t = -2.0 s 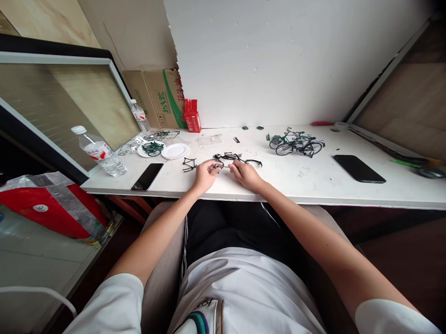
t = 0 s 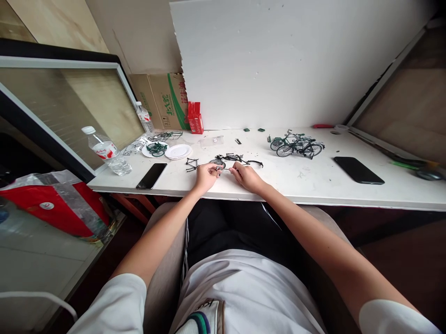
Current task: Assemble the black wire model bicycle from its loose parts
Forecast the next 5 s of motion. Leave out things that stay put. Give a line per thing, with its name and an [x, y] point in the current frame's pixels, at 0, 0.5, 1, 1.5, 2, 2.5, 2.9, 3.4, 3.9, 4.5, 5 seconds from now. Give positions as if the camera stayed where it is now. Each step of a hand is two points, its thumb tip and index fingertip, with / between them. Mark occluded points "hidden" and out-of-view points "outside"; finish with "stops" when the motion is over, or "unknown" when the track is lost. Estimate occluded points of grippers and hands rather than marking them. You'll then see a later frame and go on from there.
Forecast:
silver model handlebar: [219, 170] [217, 169] [218, 162] [219, 158] [218, 152] [218, 154] [219, 151] [220, 152] [220, 157] [221, 158] [218, 154]
small black screwdriver: [229, 169] [228, 168] [229, 163] [228, 156] [229, 153] [229, 152] [231, 151] [232, 152] [232, 154] [232, 155] [237, 151]
left hand: [220, 170]/[223, 168] [219, 169]/[222, 166] [219, 163]/[222, 160] [213, 158]/[222, 156] [213, 153]/[222, 150] [213, 154]/[222, 150] [221, 151]/[222, 148] [222, 152]/[223, 149] [218, 157]/[223, 153] [214, 157]/[223, 154] [226, 154]/[224, 151]
right hand: [230, 169]/[232, 174] [230, 169]/[231, 169] [231, 166]/[232, 168] [232, 153]/[232, 163] [233, 158]/[232, 157] [231, 152]/[232, 159] [235, 147]/[233, 155] [236, 154]/[232, 151] [238, 154]/[232, 158] [234, 151]/[231, 163] [242, 144]/[238, 159]

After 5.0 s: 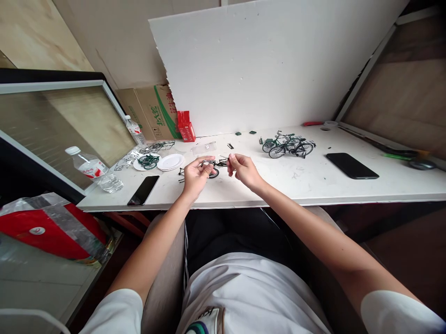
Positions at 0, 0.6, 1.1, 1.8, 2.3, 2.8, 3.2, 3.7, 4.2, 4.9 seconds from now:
black model bicycle frame: [182, 174] [182, 174] [182, 174] [182, 174] [182, 174] [186, 173] [191, 169] [208, 170] [210, 172] [214, 171]
silver model handlebar: [208, 163] [213, 164] [217, 165] [217, 173] [225, 175] [224, 176] [223, 174] [222, 161] [222, 163] [224, 165]
small black screwdriver: [226, 159] [232, 164] [233, 164] [233, 160] [234, 159] [234, 162] [236, 158] [240, 152] stops
left hand: [215, 163]/[213, 159] [220, 165]/[215, 163] [217, 162]/[218, 163] [221, 175]/[221, 172] [206, 175]/[206, 165] [186, 181]/[185, 180] [194, 171]/[191, 171] [211, 165]/[208, 171] [213, 166]/[210, 173] [214, 166]/[213, 167]
right hand: [230, 152]/[229, 166] [220, 166]/[236, 166] [222, 165]/[237, 167] [220, 174]/[234, 171] [222, 176]/[236, 171] [223, 176]/[236, 172] [223, 174]/[237, 170] [226, 162]/[239, 164] [225, 165]/[242, 166] [224, 168]/[243, 167]

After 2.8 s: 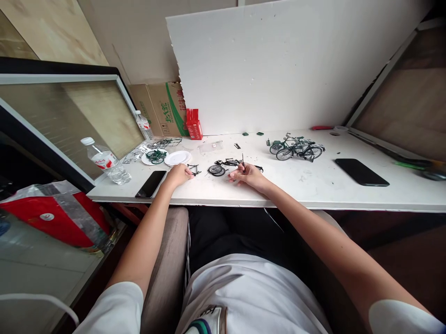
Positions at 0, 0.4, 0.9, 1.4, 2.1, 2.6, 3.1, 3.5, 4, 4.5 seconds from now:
black model bicycle frame: [194, 170] [200, 166] [223, 166] [224, 169] [228, 168] [230, 170] [231, 175] [231, 177] [224, 175] [215, 175]
silver model handlebar: [232, 174] [232, 173] [232, 159] [232, 161] [234, 163] [235, 165] [237, 172] [237, 172] [232, 167] [228, 167]
small black screwdriver: [243, 161] [245, 157] [250, 151] [249, 152] [249, 153] [249, 154] [244, 156] [245, 156] [244, 156] [242, 160]
left hand: [193, 178]/[192, 176] [202, 168]/[198, 168] [222, 162]/[217, 169] [223, 164]/[219, 171] [225, 164]/[223, 165] [226, 165]/[223, 167] [227, 169]/[225, 170] [228, 171]/[226, 173] [220, 163]/[221, 167] [225, 171]/[226, 170]
right hand: [231, 175]/[243, 171] [232, 172]/[245, 169] [237, 160]/[249, 163] [235, 163]/[250, 165] [234, 166]/[252, 166] [234, 167]/[250, 168] [237, 179]/[248, 169] [237, 180]/[248, 169] [231, 165]/[239, 165] [230, 165]/[232, 166]

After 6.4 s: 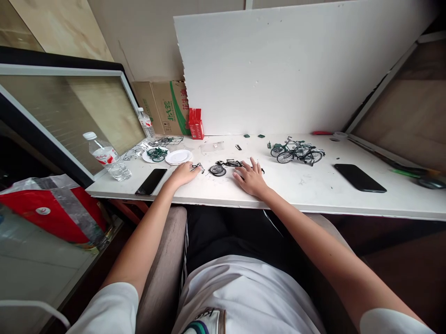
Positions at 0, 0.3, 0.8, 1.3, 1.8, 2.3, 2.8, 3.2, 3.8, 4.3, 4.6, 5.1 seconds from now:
black model bicycle frame: [194, 168] [197, 169] [198, 171] [200, 166] [207, 168] [217, 173] [219, 174] [219, 175] [221, 179] [217, 184] [208, 198] [216, 223]
silver model handlebar: [201, 168] [203, 167] [202, 170] [203, 161] [208, 160] [216, 164] [218, 165] [218, 166] [223, 173] [220, 181] [205, 192] [213, 218]
left hand: [198, 169]/[195, 169] [204, 174]/[199, 169] [198, 173]/[198, 169] [209, 165]/[205, 164] [218, 165]/[214, 166] [227, 171]/[224, 170] [229, 173]/[225, 173] [230, 174]/[226, 174] [231, 179]/[225, 183] [225, 185]/[226, 185] [215, 195]/[214, 197] [221, 222]/[223, 223]
right hand: [234, 174]/[235, 170] [234, 173]/[235, 172] [239, 172]/[239, 165] [242, 168]/[240, 169] [232, 170]/[232, 166] [229, 173]/[227, 168] [229, 173]/[227, 172] [228, 173]/[230, 170] [232, 175]/[232, 173] [233, 179]/[227, 174] [231, 200]/[225, 188] [238, 227]/[231, 222]

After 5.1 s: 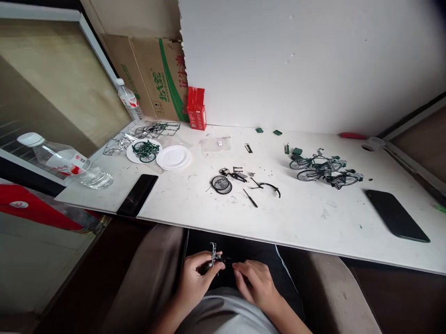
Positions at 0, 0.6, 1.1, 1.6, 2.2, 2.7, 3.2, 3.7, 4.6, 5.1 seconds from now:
black model bicycle frame: [215, 263] [211, 280] [218, 275] [224, 248] [219, 234] [221, 234] [218, 227] [186, 206] [194, 212] [192, 213]
silver model handlebar: [213, 253] [214, 276] [218, 263] [223, 236] [219, 225] [222, 224] [218, 217] [179, 191] [188, 196] [187, 198]
left hand: [221, 262]/[224, 262] [212, 276]/[222, 269] [229, 277]/[228, 271] [239, 251]/[236, 240] [234, 239]/[230, 233] [235, 239]/[229, 237] [228, 231]/[226, 227] [192, 201]/[194, 198] [198, 205]/[201, 204] [194, 209]/[196, 206]
right hand: [241, 268]/[233, 266] [244, 286]/[236, 282] [242, 284]/[236, 271] [243, 251]/[239, 242] [237, 236]/[233, 228] [236, 237]/[232, 229] [234, 230]/[228, 225] [214, 188]/[208, 187] [208, 203]/[205, 196] [203, 204]/[199, 192]

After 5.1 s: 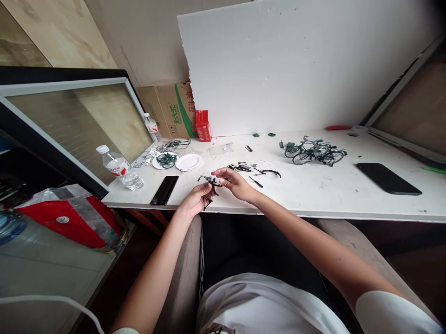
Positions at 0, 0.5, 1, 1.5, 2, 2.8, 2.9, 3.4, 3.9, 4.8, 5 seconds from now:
black model bicycle frame: [210, 190] [212, 189] [215, 173] [209, 170] [207, 172] stops
silver model handlebar: [206, 179] [209, 175] [219, 162] [216, 167] [214, 171] stops
left hand: [212, 185]/[213, 188] [214, 182]/[216, 185] [197, 166]/[204, 166] [214, 172]/[211, 165] [213, 171]/[210, 167] [214, 172]/[211, 171] [212, 171]/[209, 171] [208, 168]/[207, 170] stops
right hand: [218, 181]/[214, 175] [216, 181]/[212, 180] [221, 166]/[218, 165] [213, 168]/[211, 166] [214, 169]/[212, 170] [216, 167]/[217, 169] [219, 167]/[220, 168] [224, 181]/[222, 183] [222, 180]/[221, 183] stops

